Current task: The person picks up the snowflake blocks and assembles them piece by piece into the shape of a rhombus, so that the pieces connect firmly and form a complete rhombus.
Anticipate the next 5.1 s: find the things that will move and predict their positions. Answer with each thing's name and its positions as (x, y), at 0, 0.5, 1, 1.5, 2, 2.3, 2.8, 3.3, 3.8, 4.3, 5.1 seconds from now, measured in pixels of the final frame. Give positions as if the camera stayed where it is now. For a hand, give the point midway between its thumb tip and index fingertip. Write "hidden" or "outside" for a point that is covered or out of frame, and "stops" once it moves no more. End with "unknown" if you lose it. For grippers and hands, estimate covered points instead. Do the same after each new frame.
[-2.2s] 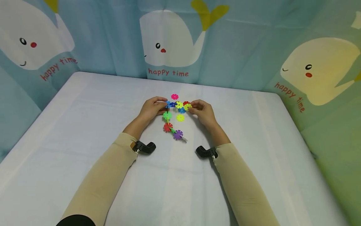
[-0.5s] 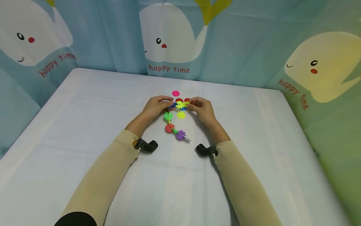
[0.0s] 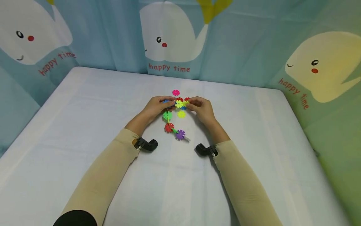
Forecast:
right hand: (193, 104) (193, 104) (193, 105) (193, 105) (192, 105) (191, 104) (192, 108) (189, 113) (189, 113) (188, 113) (195, 108)

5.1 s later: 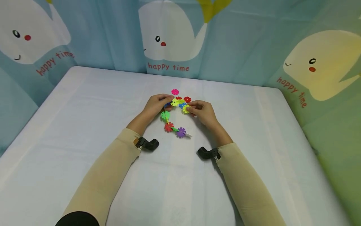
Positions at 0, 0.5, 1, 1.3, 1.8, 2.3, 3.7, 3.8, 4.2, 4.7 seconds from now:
right hand: (194, 107) (198, 102) (197, 100) (196, 100) (194, 101) (195, 101) (193, 101) stops

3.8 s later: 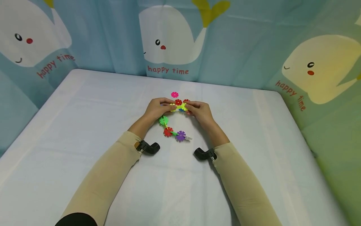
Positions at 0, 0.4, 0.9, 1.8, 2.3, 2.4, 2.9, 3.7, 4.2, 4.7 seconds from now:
multicolored snowflake block chain: (164, 121) (164, 121) (164, 120) (157, 117) (157, 117) (157, 116) (157, 117) (162, 121) (162, 126) (163, 128)
yellow snowflake block: (179, 107) (178, 107) (177, 106) (169, 101) (169, 101) (169, 101) (168, 101) (168, 102) (167, 106) (168, 109)
yellow snowflake block: (184, 107) (182, 107) (182, 106) (174, 99) (174, 100) (174, 100) (173, 100) (173, 100) (171, 103) (172, 106)
blue snowflake block: (182, 110) (182, 110) (182, 110) (181, 108) (182, 109) (182, 109) (186, 106) (190, 103) (188, 104) (184, 105)
left hand: (183, 105) (182, 105) (182, 105) (172, 99) (173, 99) (173, 98) (172, 99) (171, 99) (174, 102) (176, 103)

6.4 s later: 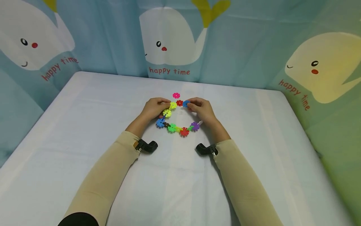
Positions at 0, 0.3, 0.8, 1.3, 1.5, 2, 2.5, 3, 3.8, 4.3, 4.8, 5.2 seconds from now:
blue snowflake block: (186, 104) (185, 104) (184, 106) (184, 107) (183, 107) (182, 108) (182, 107) stops
right hand: (194, 103) (193, 104) (193, 105) (192, 106) (192, 107) (191, 107) (189, 107) (191, 105) (201, 97) (195, 100) (195, 103) (196, 104)

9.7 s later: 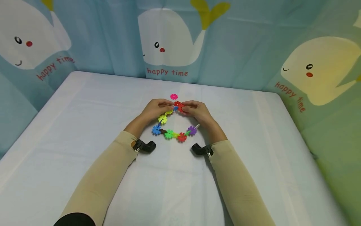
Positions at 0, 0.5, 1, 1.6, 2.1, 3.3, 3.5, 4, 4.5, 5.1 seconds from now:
yellow snowflake block: (166, 115) (166, 115) (166, 115) (165, 114) (161, 112) (157, 111) (157, 111) (158, 111) (158, 113) (157, 115)
yellow snowflake block: (170, 112) (170, 112) (170, 113) (168, 112) (163, 110) (159, 108) (159, 109) (160, 109) (161, 110) hidden
blue snowflake block: (175, 109) (176, 108) (175, 109) (173, 108) (168, 105) (164, 104) stops
red snowflake block: (182, 109) (181, 108) (179, 108) (177, 106) (171, 103) (168, 102) (168, 103) (169, 104) stops
left hand: (181, 106) (181, 106) (181, 107) (179, 105) (173, 102) (170, 101) (170, 101) (171, 102) (174, 102) (177, 105)

